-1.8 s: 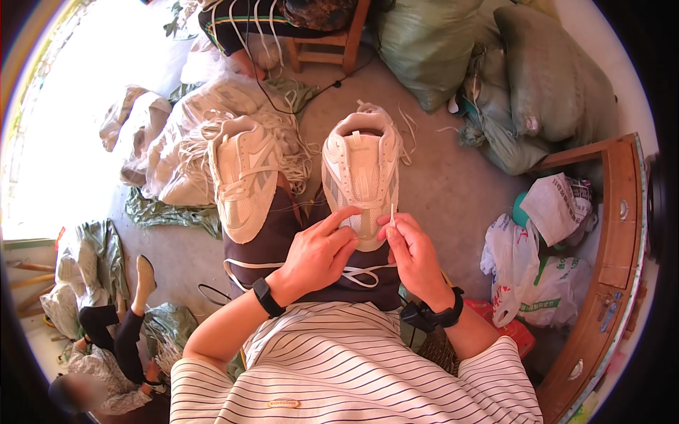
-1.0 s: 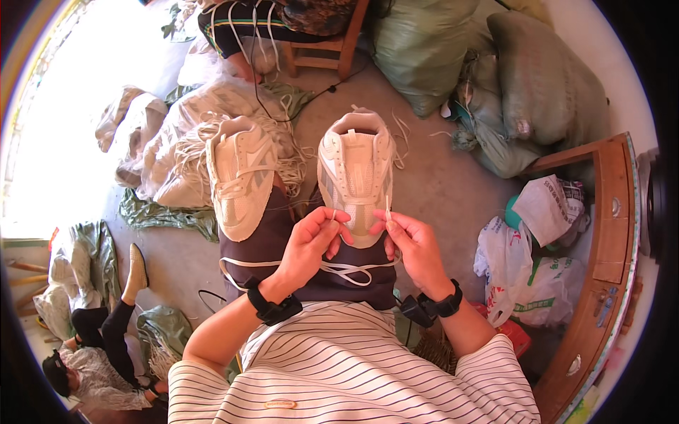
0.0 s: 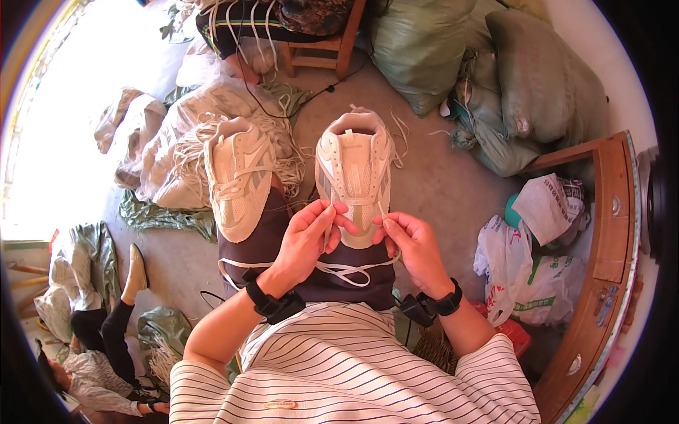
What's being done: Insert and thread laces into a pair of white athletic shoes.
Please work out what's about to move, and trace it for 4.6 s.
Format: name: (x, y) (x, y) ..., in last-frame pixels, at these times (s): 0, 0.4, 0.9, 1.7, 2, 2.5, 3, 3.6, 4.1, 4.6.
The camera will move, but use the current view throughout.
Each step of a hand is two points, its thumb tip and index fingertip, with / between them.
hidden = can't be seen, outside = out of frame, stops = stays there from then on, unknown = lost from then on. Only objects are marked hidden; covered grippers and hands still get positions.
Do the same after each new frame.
white athletic shoe: (354, 176) (354, 176) (346, 180) (331, 187) (338, 185) (363, 176) (369, 172) (371, 175) (365, 183) (352, 182)
white flat shoelace: (339, 269) (333, 271) (325, 275) (311, 282) (321, 280) (348, 266) (355, 260) (355, 265) (342, 277) (334, 281)
left hand: (333, 206)/(347, 206) (320, 192)/(332, 198) (329, 184)/(337, 193) (324, 203)/(314, 205) (335, 200)/(320, 202) (363, 189)/(345, 193) (370, 187)/(351, 189) (373, 188)/(352, 191) (361, 203)/(343, 197) (345, 217)/(349, 196)
right hand: (390, 217)/(377, 221) (383, 218)/(372, 224) (379, 219)/(368, 225) (360, 215)/(361, 223) (368, 205)/(373, 208) (392, 191)/(396, 194) (395, 188)/(399, 193) (395, 192)/(403, 199) (377, 199)/(389, 207) (370, 199)/(379, 208)

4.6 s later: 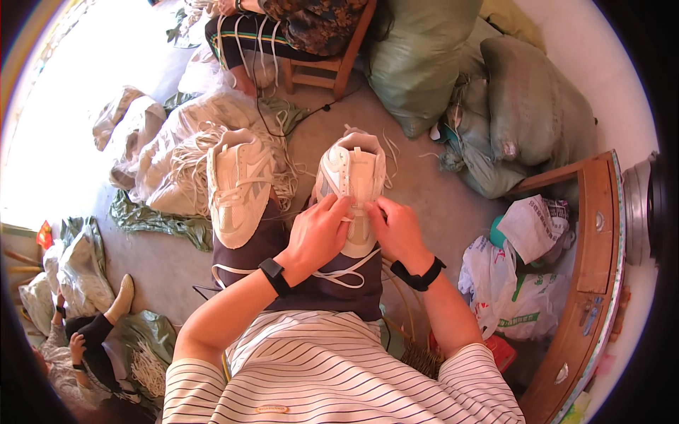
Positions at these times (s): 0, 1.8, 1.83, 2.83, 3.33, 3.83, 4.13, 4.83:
white athletic shoe: (355, 189) (384, 184) (384, 184) (429, 185) (428, 184) (425, 184) (424, 184) (414, 185)
white flat shoelace: (337, 275) (370, 260) (371, 260) (418, 269) (412, 273) (410, 272) (409, 272) (396, 272)
left hand: (350, 218)/(355, 199) (379, 199)/(369, 196) (376, 197)/(367, 196) (423, 205)/(415, 194) (420, 207)/(414, 178) (423, 207)/(422, 199) (417, 205)/(414, 203) (397, 208)/(390, 208)
right hand: (372, 203)/(379, 212) (399, 199)/(406, 206) (400, 199)/(406, 206) (442, 206)/(445, 210) (438, 209)/(442, 211) (434, 208)/(438, 211) stops

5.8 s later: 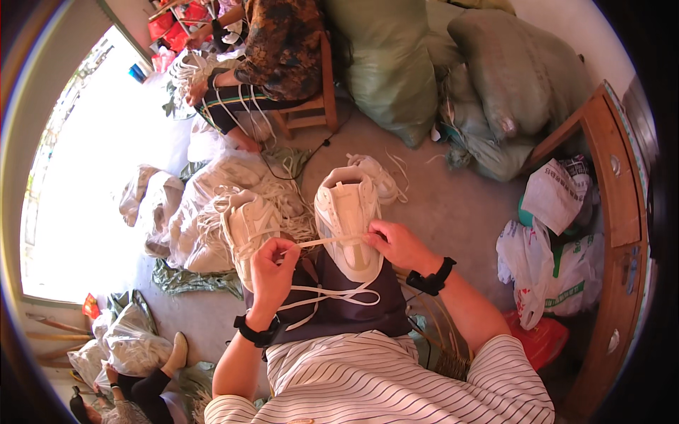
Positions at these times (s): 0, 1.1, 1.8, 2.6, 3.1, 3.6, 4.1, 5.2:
white athletic shoe: (349, 222) (356, 222) (356, 223) (351, 224) (336, 229) (314, 242) stops
white flat shoelace: (337, 294) (330, 241) (332, 243) (332, 240) (320, 246) (324, 244) (328, 242) (334, 240)
left hand: (299, 246)/(298, 248) (101, 270)/(104, 269) (58, 288)/(62, 288) (76, 275)/(83, 275) (70, 278)/(76, 277) (73, 285)/(73, 280) (77, 284)/(78, 278) (87, 297)/(89, 301)
right hand: (370, 237)/(377, 236) (381, 239)/(388, 242) (380, 240)/(388, 243) (370, 228)/(379, 235) (353, 241)/(362, 238) (319, 241)/(308, 236) (305, 243)/(305, 245) (306, 247)/(305, 244)

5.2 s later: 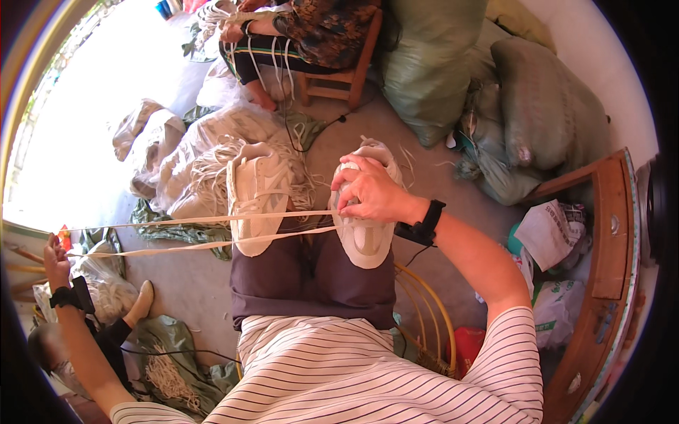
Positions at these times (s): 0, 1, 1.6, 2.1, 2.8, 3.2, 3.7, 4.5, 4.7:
white flat shoelace: (342, 217) (314, 246) (308, 247) (331, 230) (338, 222) (338, 217) (333, 227) (336, 223) (343, 228)
left hand: (52, 233)/(53, 237) (33, 262)/(34, 257) (36, 269)/(34, 264) (54, 266)/(51, 260) (60, 261)/(62, 256) (58, 261)/(60, 254) (60, 255)/(61, 249) (64, 264)/(68, 256) (66, 263)/(70, 256)
right hand: (349, 215)/(348, 212) (310, 268)/(308, 262) (303, 272)/(301, 267) (312, 252)/(311, 247) (338, 227)/(338, 224) (335, 218)/(336, 216) (337, 229)/(338, 217) (388, 211)/(381, 213) (423, 217)/(414, 225)

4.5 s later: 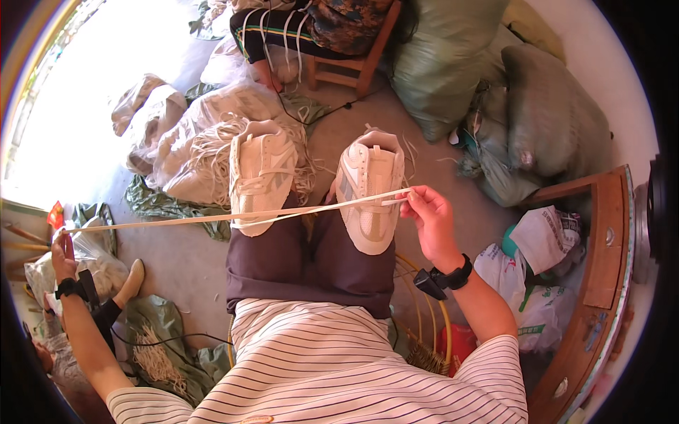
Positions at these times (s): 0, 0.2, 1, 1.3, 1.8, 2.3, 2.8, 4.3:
white flat shoelace: (355, 202) (363, 208) (384, 205) (388, 203) (397, 201) (365, 203) (391, 202) (390, 202)
right hand: (415, 191)/(408, 193) (450, 200)/(440, 207) (537, 212)/(536, 207) (532, 221)/(530, 218) (526, 243)/(525, 241) (486, 223)/(487, 217) (438, 212)/(437, 207) (440, 215)/(435, 216)

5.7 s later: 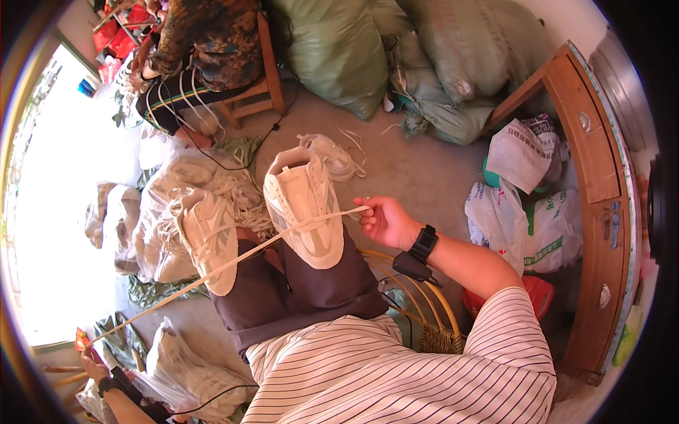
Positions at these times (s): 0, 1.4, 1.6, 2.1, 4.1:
white flat shoelace: (308, 223) (306, 227) (310, 226) (327, 227) (332, 230)
left hand: (83, 349)/(85, 340) (76, 353)/(79, 342) (75, 353)/(78, 341) (82, 325)/(85, 314) unknown
right hand: (368, 200)/(361, 200) (399, 179)/(391, 180) (439, 165)/(434, 165) (525, 159)/(522, 158) (610, 194)/(606, 190)

